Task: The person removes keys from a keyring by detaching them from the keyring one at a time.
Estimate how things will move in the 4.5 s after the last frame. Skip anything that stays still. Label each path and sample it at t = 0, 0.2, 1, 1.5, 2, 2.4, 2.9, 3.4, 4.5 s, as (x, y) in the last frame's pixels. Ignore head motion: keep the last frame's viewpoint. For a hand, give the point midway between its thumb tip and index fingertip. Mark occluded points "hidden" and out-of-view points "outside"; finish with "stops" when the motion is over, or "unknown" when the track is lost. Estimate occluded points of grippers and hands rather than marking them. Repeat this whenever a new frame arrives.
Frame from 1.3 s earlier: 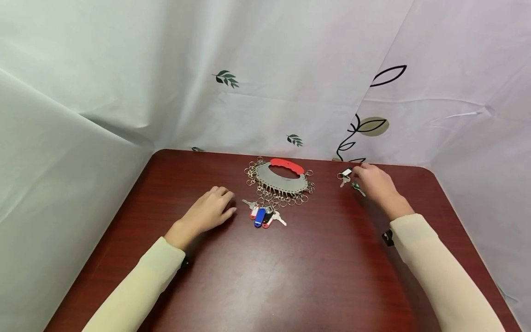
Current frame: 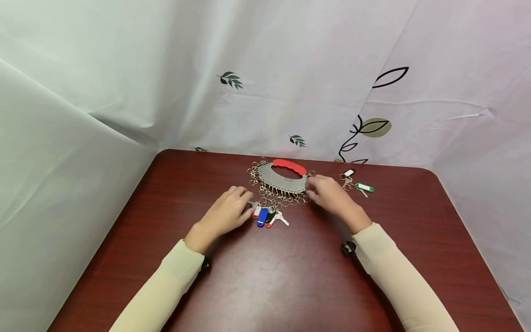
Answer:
key with red tag: (276, 219) (276, 219) (276, 219) (277, 219) (282, 212) stops
left hand: (248, 204) (251, 202) (262, 203) (265, 201) (274, 201) (275, 199) (275, 196) stops
right hand: (305, 191) (291, 194) (278, 205) (282, 203) (282, 198) unknown

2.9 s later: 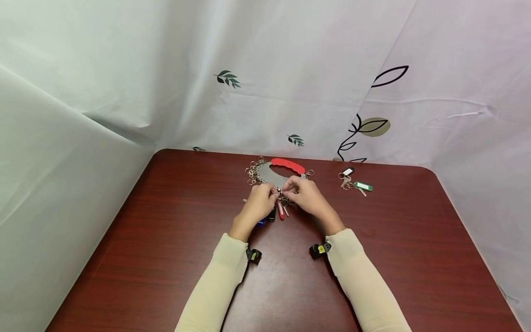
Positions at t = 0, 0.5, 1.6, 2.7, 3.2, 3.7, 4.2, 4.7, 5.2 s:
left hand: (274, 197) (274, 195) (273, 193) (274, 192) (275, 193) (279, 187) (278, 192) stops

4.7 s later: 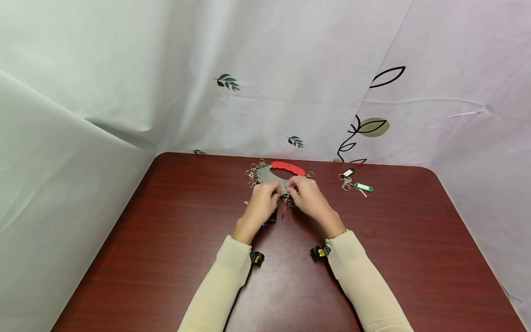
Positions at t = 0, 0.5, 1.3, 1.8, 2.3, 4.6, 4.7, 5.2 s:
key with red tag: (284, 207) (284, 205) (284, 208) (282, 207) (283, 205) hidden hidden (311, 182)
left hand: (276, 194) (276, 194) (276, 194) (277, 194) (277, 194) (279, 205) (280, 206) (279, 196)

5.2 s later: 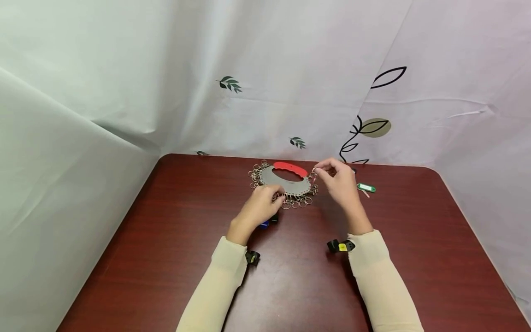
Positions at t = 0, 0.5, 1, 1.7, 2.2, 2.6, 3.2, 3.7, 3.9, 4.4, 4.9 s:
key with red tag: (313, 182) (349, 184) (368, 192) (376, 199) (367, 201) (363, 205) (362, 202) stops
left hand: (281, 196) (265, 201) (248, 207) (238, 209) (239, 210) (243, 209) (250, 212) (253, 209) (254, 208) (260, 207) (261, 203)
right hand: (314, 168) (349, 172) (369, 181) (379, 190) (362, 192) (349, 194) (339, 190) (293, 193) (281, 200) (275, 204) (276, 205)

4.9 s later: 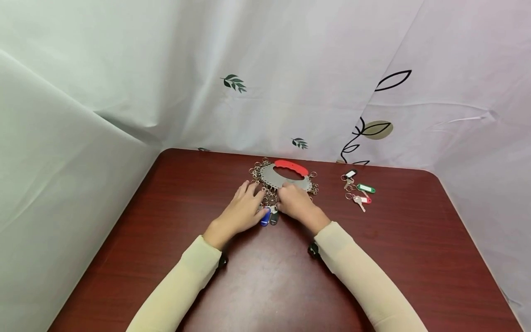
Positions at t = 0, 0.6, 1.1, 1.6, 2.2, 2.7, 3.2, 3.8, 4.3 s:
left hand: (262, 202) (269, 200) (274, 197) stops
right hand: (278, 205) (279, 200) (278, 196) stops

